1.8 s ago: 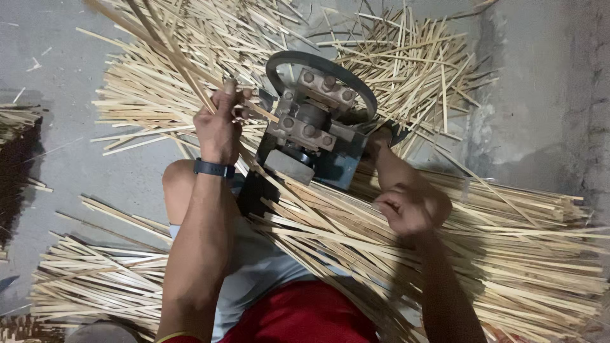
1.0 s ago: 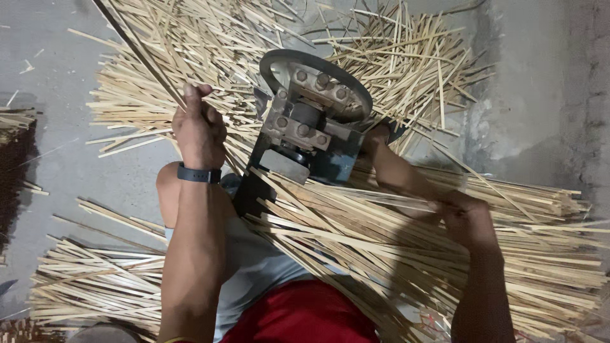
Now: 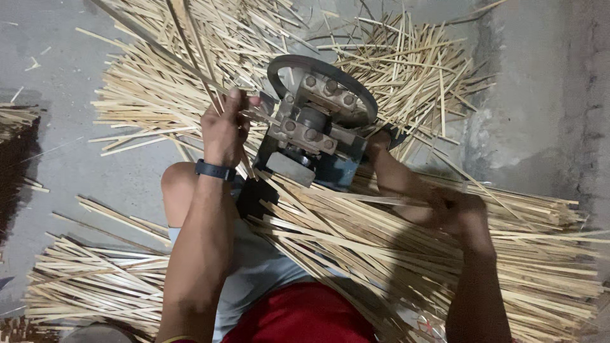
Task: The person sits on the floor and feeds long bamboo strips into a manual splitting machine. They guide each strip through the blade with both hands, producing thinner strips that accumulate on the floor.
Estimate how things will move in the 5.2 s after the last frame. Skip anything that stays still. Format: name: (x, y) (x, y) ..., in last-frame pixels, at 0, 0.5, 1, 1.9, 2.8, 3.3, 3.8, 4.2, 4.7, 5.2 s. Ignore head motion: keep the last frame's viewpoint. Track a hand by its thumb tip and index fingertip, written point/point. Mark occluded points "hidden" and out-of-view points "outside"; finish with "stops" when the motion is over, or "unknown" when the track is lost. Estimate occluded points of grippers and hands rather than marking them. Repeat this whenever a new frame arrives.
bundle of long bamboo strips: (205, 84) (176, 79) (211, 85) (203, 86) (180, 84) (208, 86) (195, 91) (201, 88) (210, 87) (197, 85)
left hand: (235, 90)/(244, 98) (206, 83)/(209, 97) (231, 89)/(241, 97) (242, 95)/(242, 104) (214, 88)/(226, 98) (243, 95)/(249, 98) (227, 92)/(233, 98) (237, 94)/(243, 102) (245, 95)/(250, 98) (235, 93)/(237, 101)
right hand: (432, 196)/(429, 193) (417, 180)/(424, 190) (372, 212)/(374, 209) (387, 177)/(387, 171) (420, 185)/(417, 185) (367, 206)/(369, 206) (392, 218)/(389, 214) (400, 182)/(397, 179) (371, 196)/(374, 199) (419, 190)/(421, 183)

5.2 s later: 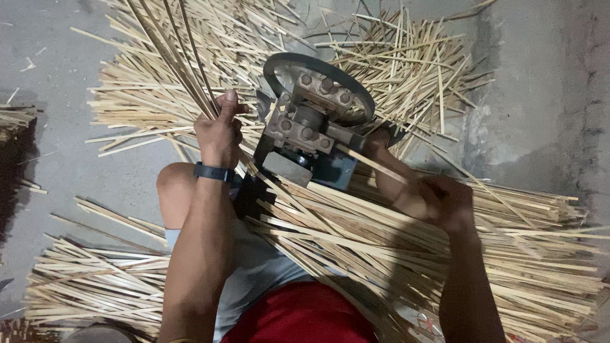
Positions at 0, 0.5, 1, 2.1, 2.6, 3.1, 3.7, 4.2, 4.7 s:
bundle of long bamboo strips: (193, 84) (202, 83) (161, 86) (186, 83) stops
left hand: (231, 92)/(234, 100) (237, 91)/(244, 100) (190, 83)/(209, 90) (224, 91)/(228, 102) (228, 93)/(229, 97) (233, 94)/(233, 96) (225, 92)/(227, 98) stops
right hand: (418, 187)/(420, 180) (377, 185)/(379, 191) (392, 209)/(395, 205) (414, 196)/(416, 189) (393, 187)/(396, 180) (414, 174)/(416, 170) (388, 193)/(389, 192) (374, 211)/(375, 209) (439, 191)/(435, 187)

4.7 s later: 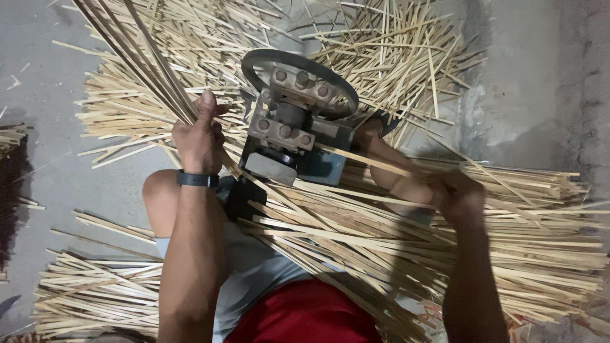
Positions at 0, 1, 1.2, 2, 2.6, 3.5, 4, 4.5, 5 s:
bundle of long bamboo strips: (167, 86) (120, 96) (137, 88) (158, 82) (161, 83) (170, 87) (180, 86) (121, 91) (165, 84)
left hand: (206, 93)/(212, 100) (157, 94)/(181, 98) (179, 93)/(197, 101) (190, 90)/(208, 97) (209, 93)/(215, 103) (209, 94)/(220, 106) (215, 93)/(228, 101) (166, 92)/(185, 94) (215, 94)/(214, 98)
right hand: (435, 178)/(431, 175) (442, 184)/(440, 183) (445, 179)/(447, 178) (392, 201)/(390, 202) (399, 176)/(400, 175) (420, 176)/(419, 172) (382, 185)/(386, 174) (397, 200)/(396, 199) (383, 175)/(385, 161)

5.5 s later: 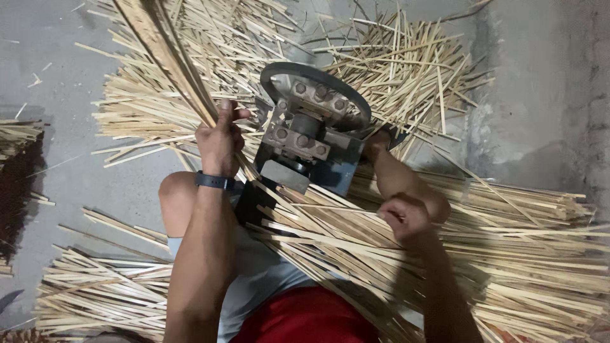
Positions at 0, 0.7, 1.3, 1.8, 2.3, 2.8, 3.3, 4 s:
bundle of long bamboo strips: (191, 91) (188, 89) (175, 92) (144, 98) (211, 122) (301, 114) (120, 93) (159, 94)
thin bent bamboo strip: hidden hidden hidden (194, 135) (283, 191) (306, 220) hidden hidden
thin bamboo strip: hidden hidden (149, 63) (94, 82) (164, 126) (264, 147) (94, 104) (130, 86)
left hand: (226, 99)/(237, 107) (227, 102)/(230, 108) (216, 97)/(225, 98) (175, 98)/(194, 109) (247, 209)/(250, 213) (292, 216)/(294, 221) (174, 133)/(195, 143) (194, 109)/(208, 118)
right hand: (378, 216)/(379, 214) (400, 190)/(404, 182) (366, 218)/(369, 213) (374, 197)/(382, 184) (338, 159)/(344, 142) (357, 201)/(360, 185) (420, 196)/(427, 187) (376, 211)/(377, 206)

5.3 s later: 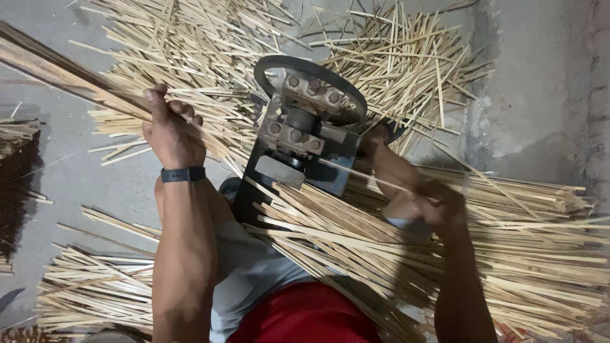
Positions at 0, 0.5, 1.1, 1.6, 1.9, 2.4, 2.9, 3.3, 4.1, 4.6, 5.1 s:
bundle of long bamboo strips: (110, 95) (188, 85) (146, 91) (156, 89) (183, 89) (138, 85) (175, 88) (182, 90) (187, 86) (129, 90) (141, 89)
left hand: (146, 90)/(166, 88) (227, 98)/(232, 106) (181, 89)/(202, 96) (192, 89)/(207, 108) (227, 99)/(228, 118) (187, 88)/(199, 94) (213, 90)/(217, 102) (212, 91)/(224, 98) (227, 97)/(238, 109) (177, 87)/(187, 94) (181, 91)/(200, 99)
right hand: (413, 194)/(412, 191) (383, 183)/(389, 173) (368, 217)/(370, 214) (406, 186)/(406, 181) (373, 176)/(376, 166) (402, 193)/(400, 193) (369, 173)/(372, 161) (367, 214)/(367, 215) (377, 177)/(380, 171) (371, 211)/(370, 207) (380, 204)/(380, 198)

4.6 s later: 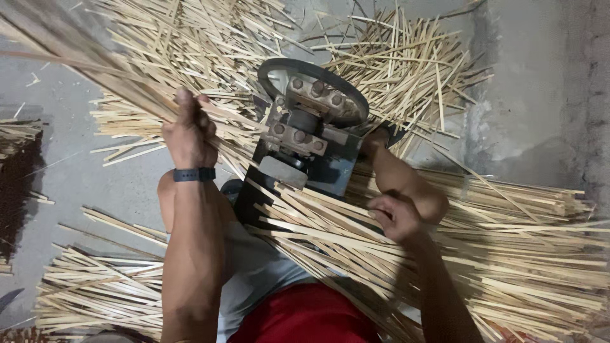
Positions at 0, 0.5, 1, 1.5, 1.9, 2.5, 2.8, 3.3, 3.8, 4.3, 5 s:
bundle of long bamboo strips: (133, 91) (145, 89) (173, 85) (203, 89) (133, 94) (197, 93) (135, 98) (176, 94) (164, 87) (195, 86) (147, 91)
left hand: (181, 88)/(191, 95) (185, 93)/(204, 100) (216, 99)/(214, 107) (231, 95)/(238, 105) (177, 92)/(192, 101) (230, 97)/(232, 105) (185, 96)/(190, 107) (218, 98)/(216, 105) (195, 89)/(203, 100) (239, 94)/(242, 96) (193, 94)/(189, 89)
right hand: (371, 213)/(371, 209) (381, 206)/(381, 200) (380, 175)/(385, 169) (373, 208)/(375, 203) (396, 182)/(400, 178) (375, 207)/(380, 204) (402, 187)/(408, 187) (367, 174)/(372, 173) (362, 223)/(363, 219) (356, 224)/(357, 224) (367, 173)/(373, 152)

